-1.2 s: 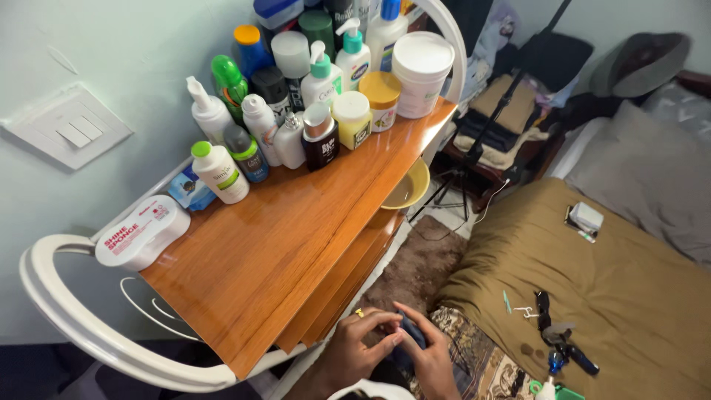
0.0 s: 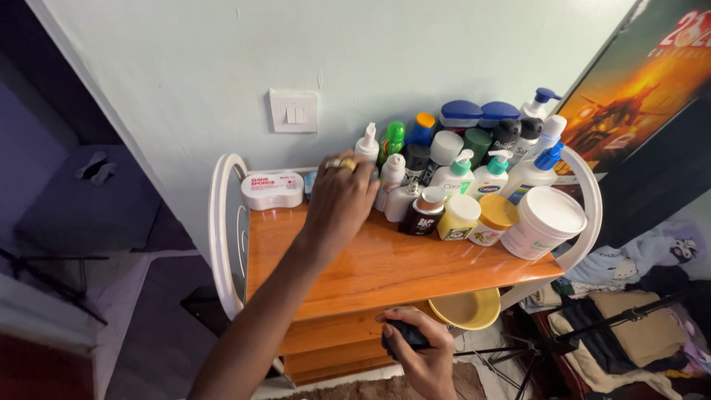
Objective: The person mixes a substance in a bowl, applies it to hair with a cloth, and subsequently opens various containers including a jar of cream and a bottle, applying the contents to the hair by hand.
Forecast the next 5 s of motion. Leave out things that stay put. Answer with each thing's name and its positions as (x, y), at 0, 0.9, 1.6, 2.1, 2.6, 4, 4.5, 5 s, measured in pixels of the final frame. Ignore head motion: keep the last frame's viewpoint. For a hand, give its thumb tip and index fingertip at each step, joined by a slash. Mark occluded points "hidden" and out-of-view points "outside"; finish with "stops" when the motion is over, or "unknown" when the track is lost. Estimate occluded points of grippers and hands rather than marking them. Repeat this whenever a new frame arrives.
dark blue cloth: (404, 336) (436, 351) (430, 353) (429, 352) (426, 353) outside outside outside
blue roll-on deodorant with grey cap and green band: (383, 208) (383, 208) (383, 208) (382, 205) (378, 192) (368, 205) hidden hidden
small white bottle with lime green cap: hidden (360, 185) (369, 177) (373, 175) (373, 175) (373, 175) hidden hidden
left hand: (378, 181)/(369, 163) (379, 189)/(372, 157) (369, 180)/(358, 161) (384, 225)/(365, 195) (380, 205)/(362, 196) outside outside outside
right hand: (389, 324)/(387, 314) (420, 337)/(419, 329) (413, 341)/(411, 332) (413, 341)/(412, 334) (411, 343)/(409, 335) outside/(420, 387) outside outside

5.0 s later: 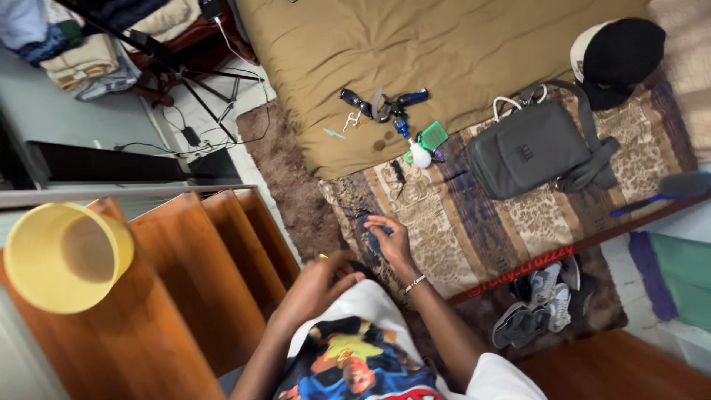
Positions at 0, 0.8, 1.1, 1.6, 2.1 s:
dark blue cloth: (374, 233) hidden hidden hidden (310, 194)
small dark blue bottle: (412, 98) (412, 98) (411, 92) (357, 142) (260, 234)
left hand: (361, 274)/(351, 255) (372, 210)/(363, 201) (363, 205)/(354, 199) (363, 200)/(356, 194) (278, 222)/(282, 225)
right hand: (371, 224)/(368, 221) (388, 119)/(398, 101) (403, 99)/(401, 94) (390, 146)/(403, 144) (302, 167)/(295, 174)

